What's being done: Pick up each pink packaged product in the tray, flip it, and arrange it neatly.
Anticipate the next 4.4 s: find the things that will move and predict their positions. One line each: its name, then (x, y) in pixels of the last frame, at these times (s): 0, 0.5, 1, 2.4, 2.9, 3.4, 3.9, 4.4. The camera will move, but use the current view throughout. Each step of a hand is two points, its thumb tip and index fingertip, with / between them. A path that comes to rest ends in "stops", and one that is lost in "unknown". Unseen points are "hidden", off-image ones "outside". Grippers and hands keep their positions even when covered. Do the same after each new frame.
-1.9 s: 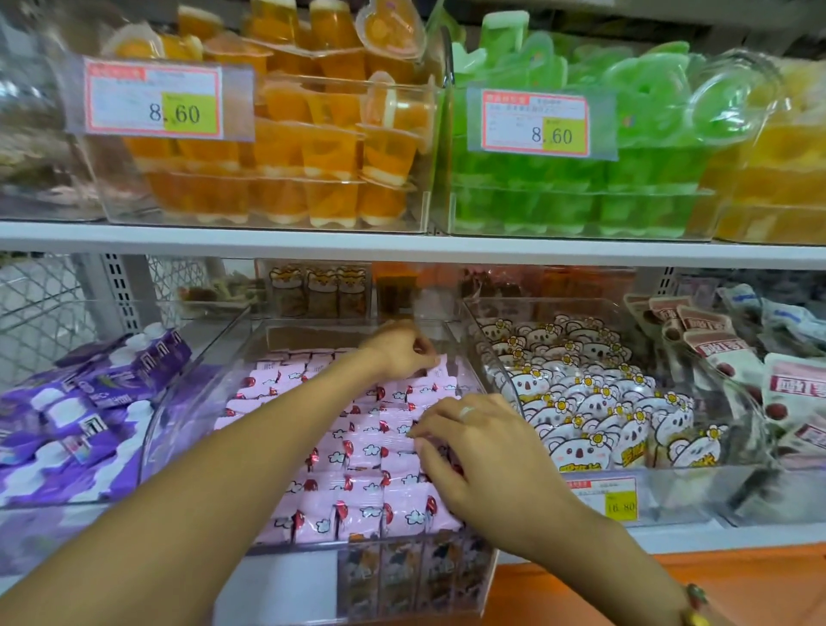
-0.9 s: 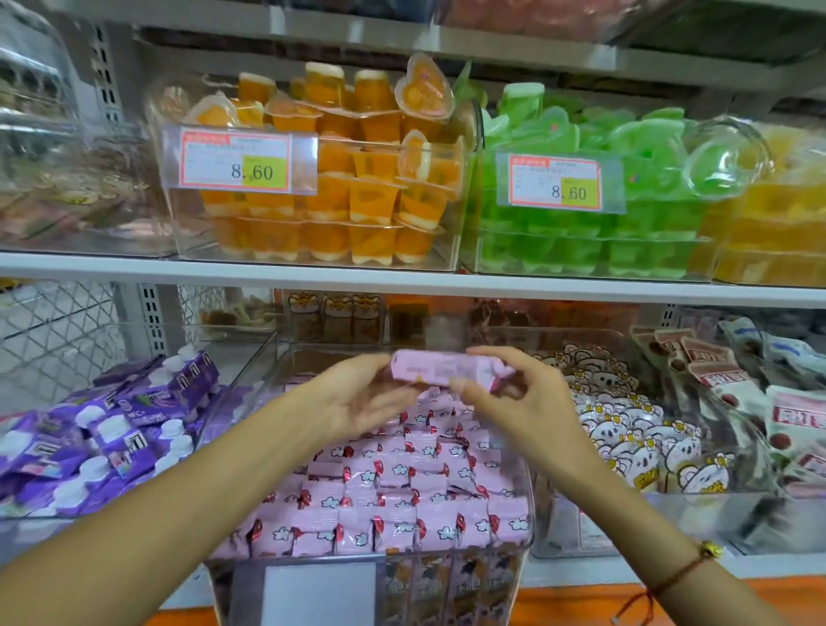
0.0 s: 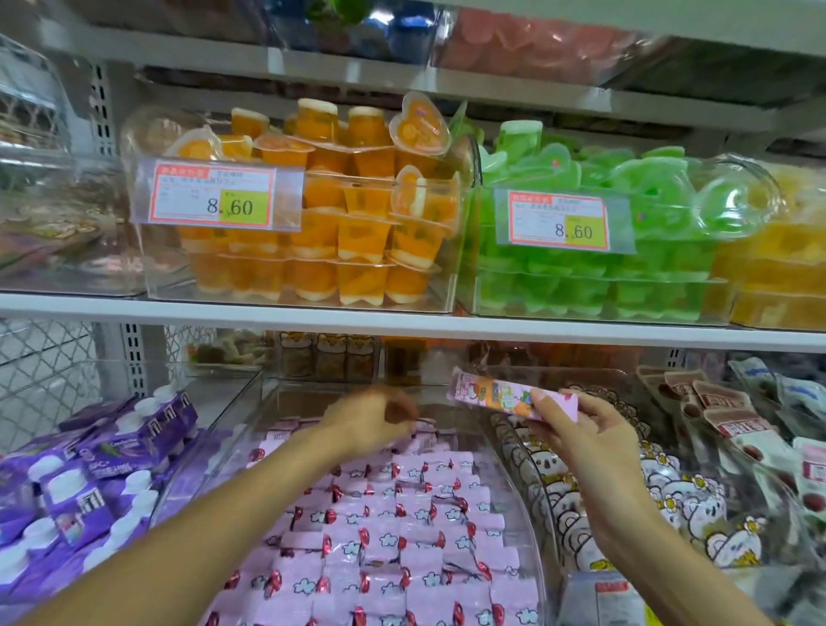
pink snack packet: (514, 398) (488, 396) (454, 437) hidden hidden hidden hidden hidden
pink snack packet: hidden hidden hidden hidden hidden (311, 435) (321, 393) (289, 429)
left hand: (419, 423)/(421, 415) (432, 436)/(435, 429) (424, 431)/(433, 419) (241, 502)/(248, 520) (262, 480)/(270, 450) (261, 477)/(266, 452) (260, 479)/(263, 454) (276, 479)/(280, 404)
right hand: (535, 391)/(549, 389) (487, 396)/(511, 380) (456, 425)/(447, 421) (423, 483)/(417, 520) (413, 439)/(436, 454) (303, 430)/(308, 428) (339, 353)/(336, 355) (349, 378)/(328, 388)

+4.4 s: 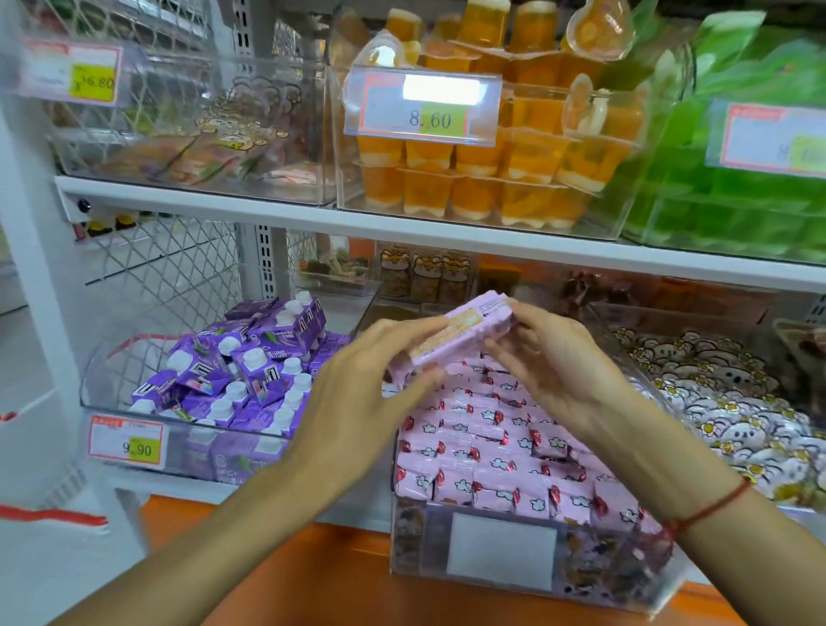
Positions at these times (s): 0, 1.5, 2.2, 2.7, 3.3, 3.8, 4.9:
pink snack packet: (450, 336) (428, 346) hidden hidden hidden hidden hidden
pink snack packet: hidden hidden (431, 341) (462, 310) (415, 363) (425, 370) (429, 333)
left hand: (445, 374)/(451, 312) (417, 375)/(421, 355) (424, 385)/(419, 358) (422, 376)/(405, 330) (397, 324)/(413, 364) (399, 341)/(421, 372) (422, 391)/(425, 361)
right hand: (501, 298)/(481, 305) (429, 341)/(433, 351) (435, 325)/(428, 333) (511, 286)/(505, 280) (452, 323)/(447, 295) (445, 378)/(425, 358) (429, 330)/(423, 336)

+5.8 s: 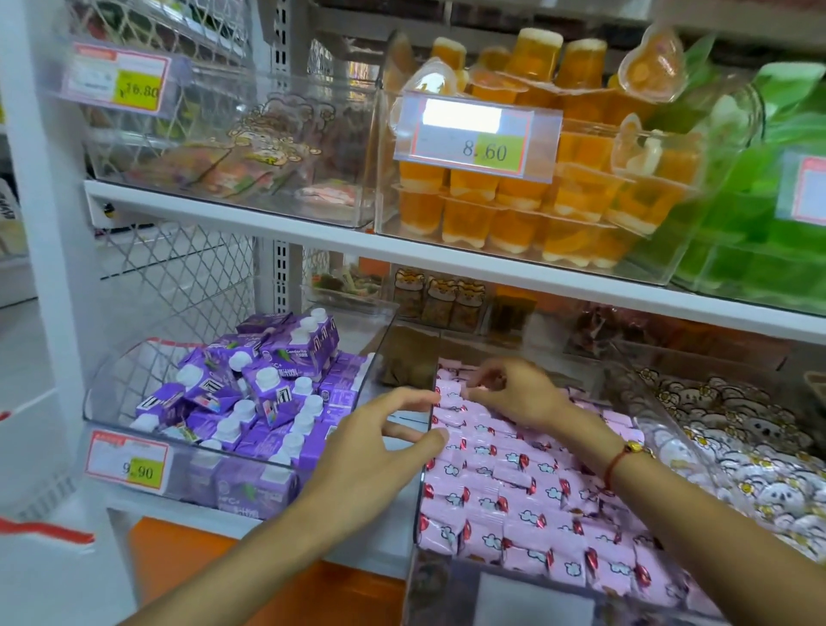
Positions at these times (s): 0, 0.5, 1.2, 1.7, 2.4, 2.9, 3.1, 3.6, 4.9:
pink snack packet: hidden (474, 374) (507, 375) (471, 404) (542, 357) (484, 361) (468, 377) hidden hidden
pink snack packet: hidden hidden hidden hidden hidden hidden hidden (475, 373) (478, 407)
left hand: (450, 433)/(451, 398) (446, 416)/(436, 392) (476, 427)/(466, 352) (455, 358)/(466, 391) (447, 398)/(433, 348) (439, 413)/(442, 392) (439, 413)/(445, 392) (445, 427)/(445, 401) (420, 346)/(460, 396)
right hand: (461, 390)/(467, 384) (468, 384)/(470, 379) (561, 344)/(554, 349) (483, 435)/(480, 367) (518, 369)/(548, 353) (481, 367)/(479, 341) (470, 381)/(478, 402) (469, 369)/(466, 366) (467, 422)/(466, 381)

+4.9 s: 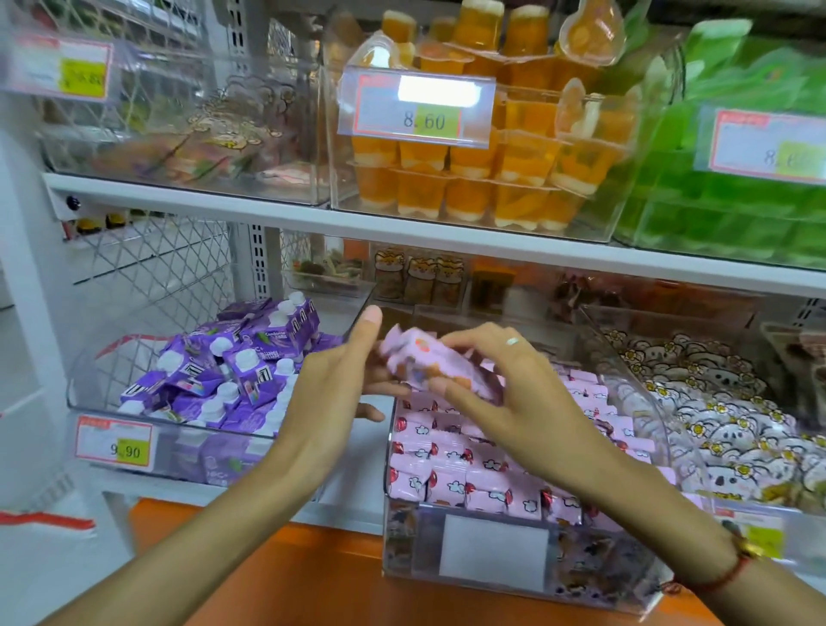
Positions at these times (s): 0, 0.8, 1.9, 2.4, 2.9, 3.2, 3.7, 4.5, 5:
pink snack packet: (436, 365) (465, 300) hidden hidden hidden hidden hidden hidden hidden
pink snack packet: hidden hidden hidden (467, 345) (457, 314) (493, 348) (509, 360) (498, 322) (468, 350)
left hand: (379, 312)/(419, 356) (411, 386)/(409, 359) (467, 336)/(475, 330) (474, 330)/(470, 330) (430, 277)/(429, 279) (444, 313)/(455, 313) (476, 330)/(481, 303) (412, 368)/(415, 351) (410, 366)/(414, 351)
right hand: (426, 379)/(426, 343) (464, 293)/(477, 289) (490, 391)/(481, 366) (492, 390)/(484, 366) (501, 368)/(513, 332) (496, 376)/(495, 329) (535, 333)/(488, 353) (499, 321)/(507, 299) (472, 354)/(460, 346)

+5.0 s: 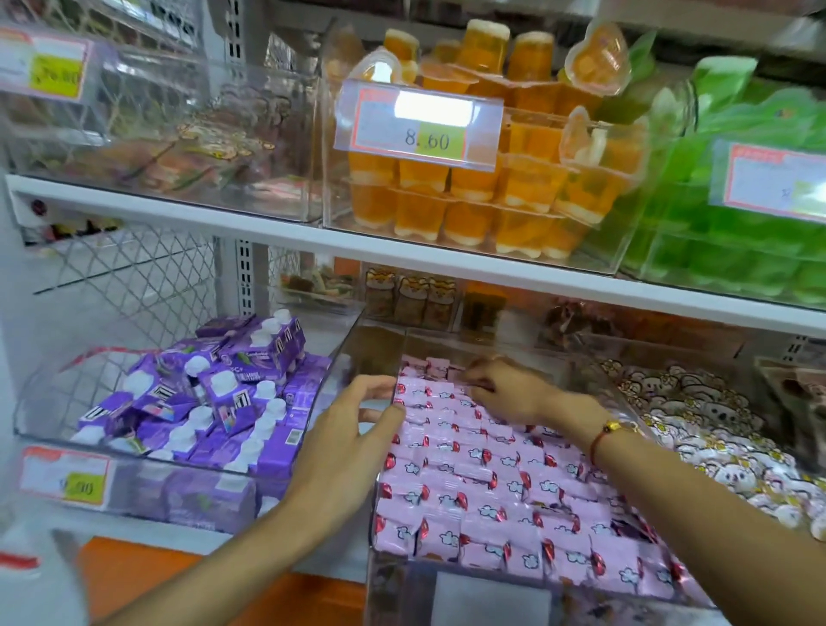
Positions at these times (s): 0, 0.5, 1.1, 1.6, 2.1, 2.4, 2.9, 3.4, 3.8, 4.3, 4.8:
pink snack packet: hidden (459, 372) (493, 334) (458, 375) (458, 394) (497, 354) (470, 339) (455, 370) hidden hidden hidden
pink snack packet: hidden hidden hidden hidden hidden hidden hidden hidden hidden (459, 370) (484, 375)
left hand: (400, 398)/(405, 381) (400, 399)/(406, 380) (407, 399)/(400, 362) (457, 372)/(459, 371) (425, 325)/(454, 396) (395, 396)/(386, 362) (395, 405)/(408, 395) (400, 405)/(408, 394) (381, 424)/(396, 380) (362, 414)/(366, 389) (434, 415)/(421, 340)
right hand: (465, 382)/(452, 372) (455, 368)/(448, 360) (529, 311)/(524, 307) (516, 352)/(520, 331) (459, 417)/(449, 379) (481, 374)/(506, 353) (456, 362)/(461, 326) (457, 375)/(456, 384) (490, 383)/(481, 379) (459, 363)/(460, 373) (540, 336)/(528, 343)

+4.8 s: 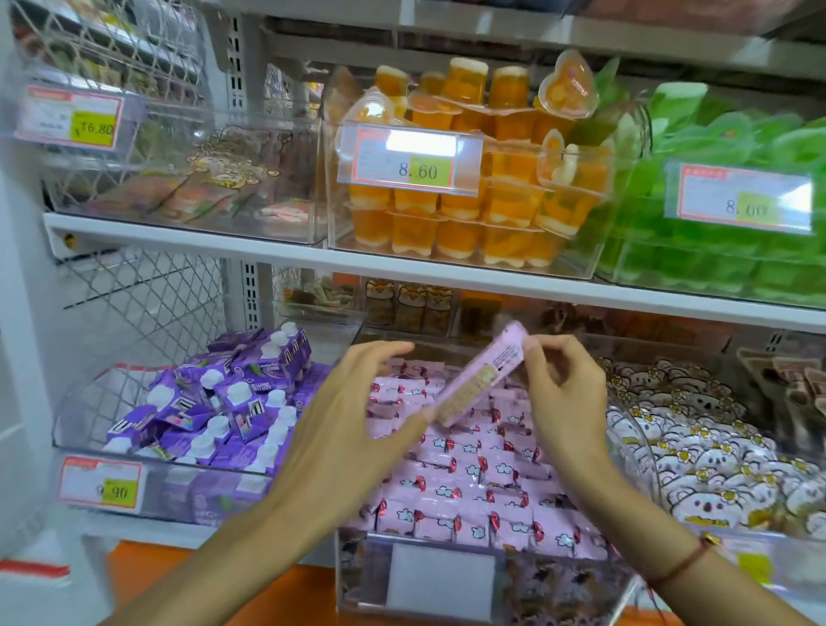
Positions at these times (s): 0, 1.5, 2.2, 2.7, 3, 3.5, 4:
pink snack packet: (479, 376) (474, 347) (453, 377) hidden hidden hidden hidden
pink snack packet: hidden hidden hidden (457, 372) (455, 360) (451, 395) (455, 416)
left hand: (435, 412)/(420, 345) (368, 401)/(372, 381) (361, 400)/(368, 388) (362, 401)/(371, 391) (362, 401)/(369, 390) (452, 436)/(437, 350) (437, 390)/(448, 401)
right hand: (528, 338)/(517, 344) (471, 348)/(483, 313) (459, 384)/(445, 383) (452, 366)/(452, 367) (461, 340)/(461, 344) (505, 369)/(489, 370) (462, 411)/(453, 350)

